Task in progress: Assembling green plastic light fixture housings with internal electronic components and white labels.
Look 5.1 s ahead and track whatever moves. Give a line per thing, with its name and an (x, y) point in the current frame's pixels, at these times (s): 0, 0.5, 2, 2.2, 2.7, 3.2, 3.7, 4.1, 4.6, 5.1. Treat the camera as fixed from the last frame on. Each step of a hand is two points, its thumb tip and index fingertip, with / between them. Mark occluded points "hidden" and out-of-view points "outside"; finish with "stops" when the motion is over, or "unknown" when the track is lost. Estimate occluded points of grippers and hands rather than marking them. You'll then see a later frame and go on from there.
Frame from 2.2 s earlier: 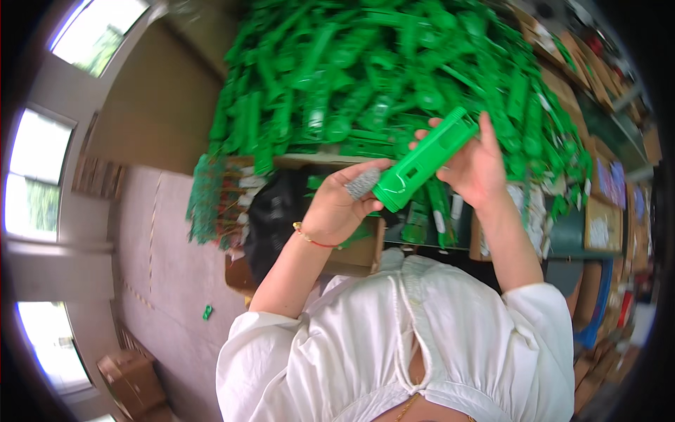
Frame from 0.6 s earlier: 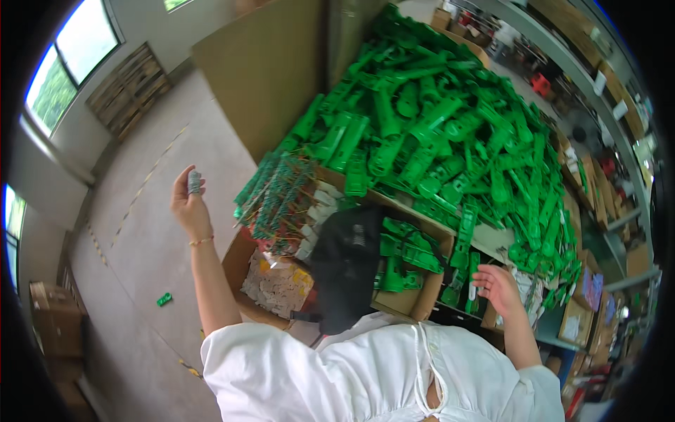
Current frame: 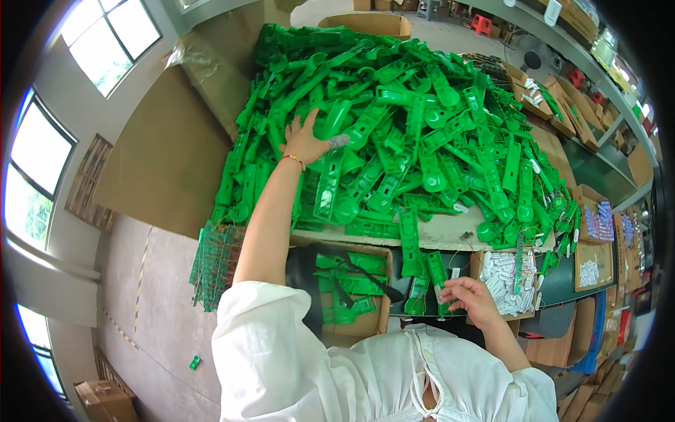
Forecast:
green plastic housing shell with flared end: hidden hidden (510, 131) (512, 149) (498, 198) (492, 210) (458, 187) (397, 252) (166, 335) (188, 261)
green plastic housing shell: hidden hidden (539, 136) (544, 154) (536, 197) (540, 207) (516, 201) (483, 226) stops
left hand: (345, 142)/(313, 106) (365, 187)/(356, 157) (435, 241)/(424, 196) (444, 242)/(437, 195) (484, 241)/(477, 218) (471, 247)/(468, 230) (449, 225)/(436, 199) (392, 244)/(388, 238) (166, 342)/(167, 340) (188, 264)/(185, 265)
right hand: (455, 286)/(447, 283) (456, 257)/(448, 254) (500, 140)/(505, 117) (517, 158)/(507, 131) (503, 223)/(481, 178) (516, 234)/(482, 184) (486, 219)/(480, 185) (418, 286)/(422, 244) (436, 274)/(428, 254) (467, 281)/(463, 264)

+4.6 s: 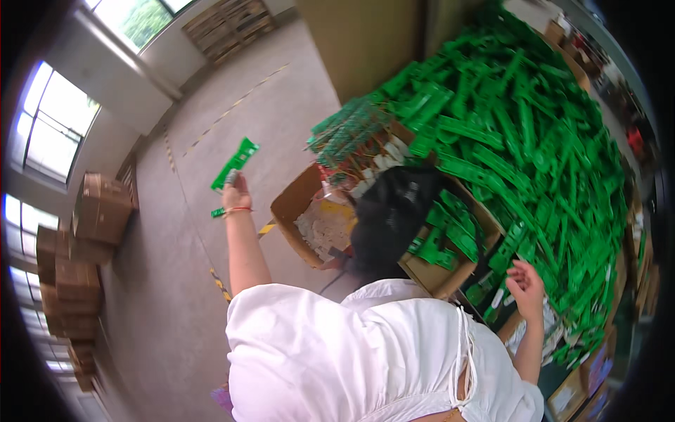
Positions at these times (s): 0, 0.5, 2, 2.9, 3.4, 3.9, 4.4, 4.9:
green plastic housing shell with flared end: (234, 165) (304, 119) hidden hidden hidden hidden hidden hidden
green plastic housing shell: hidden hidden (497, 243) (535, 267) (541, 240) (532, 285) (535, 296) (543, 308)
white oval plastic switch piece: hidden hidden hidden hidden (534, 326) (528, 312) (525, 309) (529, 314)
left hand: (229, 171)/(231, 169) (303, 120)/(298, 120) (496, 255)/(499, 225) (534, 280)/(528, 266) (533, 258)/(539, 243) (510, 315)/(533, 282) (508, 313)/(539, 277) (516, 307)/(551, 269)
right hand: (508, 280)/(514, 261) (521, 306)/(528, 291) (505, 321)/(511, 315) (535, 307)/(538, 305) (545, 316)/(548, 323) (539, 304)/(537, 301) (530, 310)/(537, 304) (530, 314)/(550, 300)

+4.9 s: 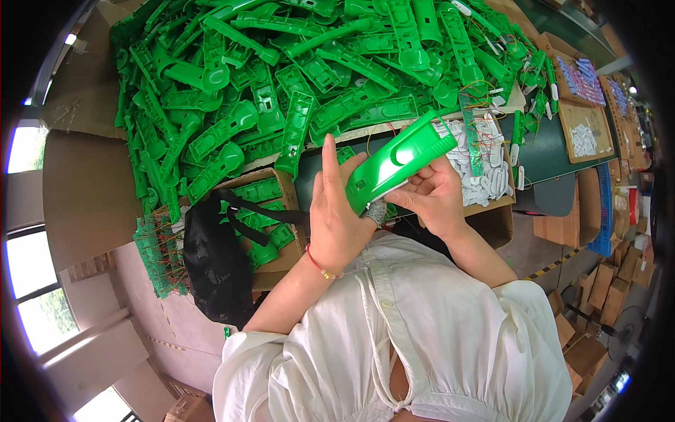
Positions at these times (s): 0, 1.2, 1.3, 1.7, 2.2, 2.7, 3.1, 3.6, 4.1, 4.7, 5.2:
green plastic housing shell: (400, 161) (335, 160) (335, 162) (330, 147) (367, 115) (378, 143) (391, 145) (391, 149) (392, 157) (391, 159) (385, 163)
white oval plastic switch piece: (389, 190) (325, 167) (325, 169) (322, 164) (362, 148) (361, 153) (371, 167) (372, 173) (374, 179) (374, 179) (360, 181)
small circuit board with wires: hidden hidden hidden (400, 101) (418, 169) (405, 184) (394, 184) (389, 189) (391, 193) (386, 197) (380, 201)
left hand: (377, 193)/(328, 136) (331, 181)/(345, 166) (332, 183)/(347, 168) (349, 173)/(348, 151) (412, 174)/(394, 129) (362, 166)/(378, 154) (360, 167)/(392, 150) (369, 176)/(391, 158) (372, 187)/(389, 177) (378, 194)/(383, 169) (371, 202)/(382, 175)
right hand: (389, 189)/(402, 138) (396, 126)/(402, 124) (396, 126)/(402, 124) (429, 130)/(432, 127) (427, 192)/(428, 158) (406, 208)/(416, 175) (405, 198)/(412, 177) (396, 200)/(401, 180) (393, 205)/(401, 186) (390, 204)/(394, 190) (399, 201)/(397, 170)

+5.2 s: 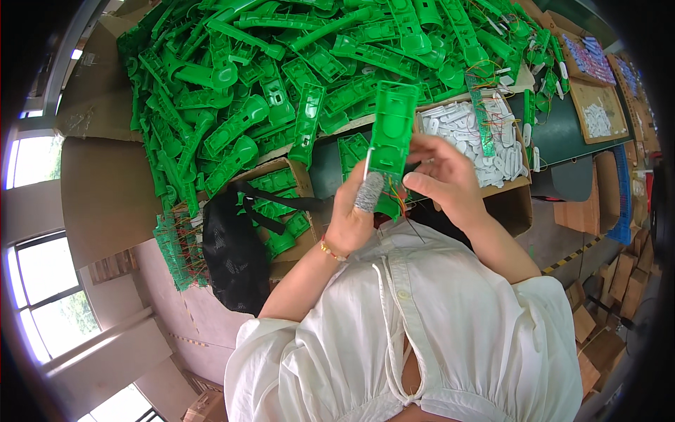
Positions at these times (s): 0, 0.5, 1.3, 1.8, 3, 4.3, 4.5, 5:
green plastic housing shell: (390, 145) (410, 152) (414, 160) (408, 157) (366, 166) (503, 218) (493, 212) hidden
green plastic housing shell: (307, 123) (307, 123) (307, 123) (307, 123) (307, 123) (301, 109) (341, 120) (383, 162)
green housing shell with wired board: (351, 158) (351, 158) (351, 158) (351, 158) (367, 187) (494, 223) (485, 216) hidden
green housing shell with wired board and white switch: (362, 148) (362, 148) (362, 148) (362, 148) (375, 197) (487, 227) (483, 222) hidden
white oval plastic switch piece: (367, 164) (380, 189) (383, 199) (383, 197) (359, 190) hidden hidden hidden
small circuit board with wires: (388, 183) (399, 205) (400, 207) (401, 203) hidden hidden hidden hidden
left hand: (378, 183)/(390, 158) (395, 206)/(399, 168) (401, 213)/(394, 174) (401, 213)/(399, 177) (354, 180)/(359, 171) (309, 138)/(283, 116) (359, 148)/(329, 136) (344, 179)/(345, 135)
right hand: (406, 181)/(404, 152) (406, 206)/(402, 178) (408, 210)/(403, 185) (409, 202)/(410, 181) (370, 190)/(385, 160) (504, 211)/(501, 208) (485, 202)/(484, 206) (484, 214)/(485, 207)

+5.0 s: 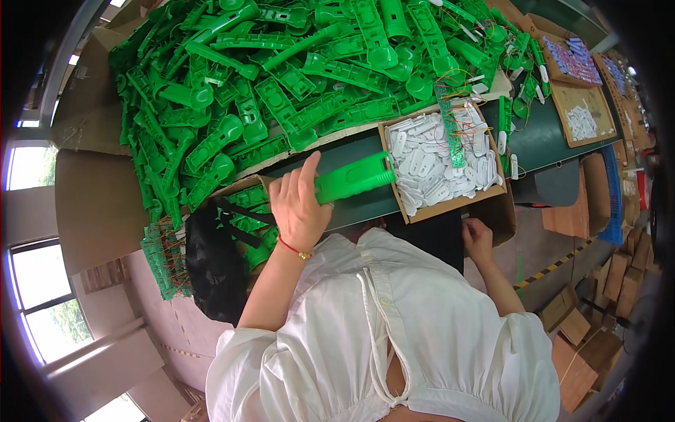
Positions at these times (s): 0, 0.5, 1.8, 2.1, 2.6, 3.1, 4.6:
green plastic housing shell: (353, 177) (362, 182) (345, 161) (356, 162) (337, 162) (333, 134) (318, 126)
white oval plastic switch piece: hidden hidden (365, 185) (363, 191) (334, 185) (329, 170) (306, 153)
strip of green circuit boards with wires: (450, 131) (450, 131) (450, 131) (450, 131) (450, 131) (443, 113) (441, 164)
left hand: (318, 193)/(315, 152) (332, 198)/(318, 159) (379, 212)/(345, 152) (382, 216)/(354, 153) (352, 193)/(347, 167) (363, 172)/(352, 144) (274, 141)/(321, 113)
right hand: (464, 225)/(465, 218) (405, 143)/(414, 135) (374, 185)/(380, 182) (372, 189)/(375, 186) (451, 143)/(440, 136) (451, 114)/(453, 106) (360, 174)/(351, 153)

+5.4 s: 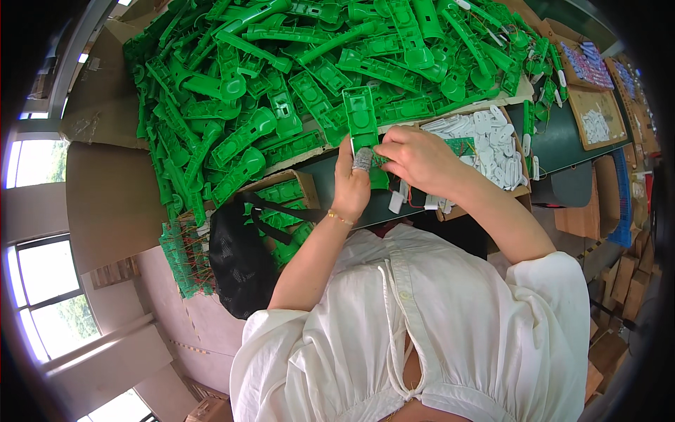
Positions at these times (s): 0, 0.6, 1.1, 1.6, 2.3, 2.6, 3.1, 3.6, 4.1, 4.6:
green plastic housing shell: (364, 135) (364, 123) (385, 134) (384, 131) (392, 138) (385, 140) (344, 159) (376, 165) (383, 154) (383, 154)
green plastic housing shell: (403, 110) (403, 110) (403, 110) (403, 110) (403, 110) (403, 110) (403, 110) (389, 113) (395, 168) (400, 165)
white oval plastic switch piece: (352, 154) (349, 145) (365, 163) (374, 160) (378, 158) (368, 159) (340, 176) hidden hidden hidden
small circuit board with wires: (376, 159) (375, 156) (384, 172) (386, 170) (390, 170) (381, 167) (369, 174) (362, 178) hidden hidden
left hand: (363, 161)/(362, 128) (371, 150)/(365, 117) (385, 173)/(377, 129) (370, 166)/(368, 137) (377, 173)/(379, 147) (366, 170)/(385, 157) (340, 189)/(337, 166) (361, 199)/(343, 153) (336, 158)/(375, 154) (401, 200)/(367, 146)
right hand: (388, 169)/(384, 152) (392, 158)/(387, 136) (391, 180)/(384, 158) (387, 165)/(380, 147) (390, 180)/(409, 139) (384, 179)/(393, 164) (406, 138)/(410, 131) (421, 117)/(412, 93) (439, 147)/(430, 144) (434, 138)/(428, 131)

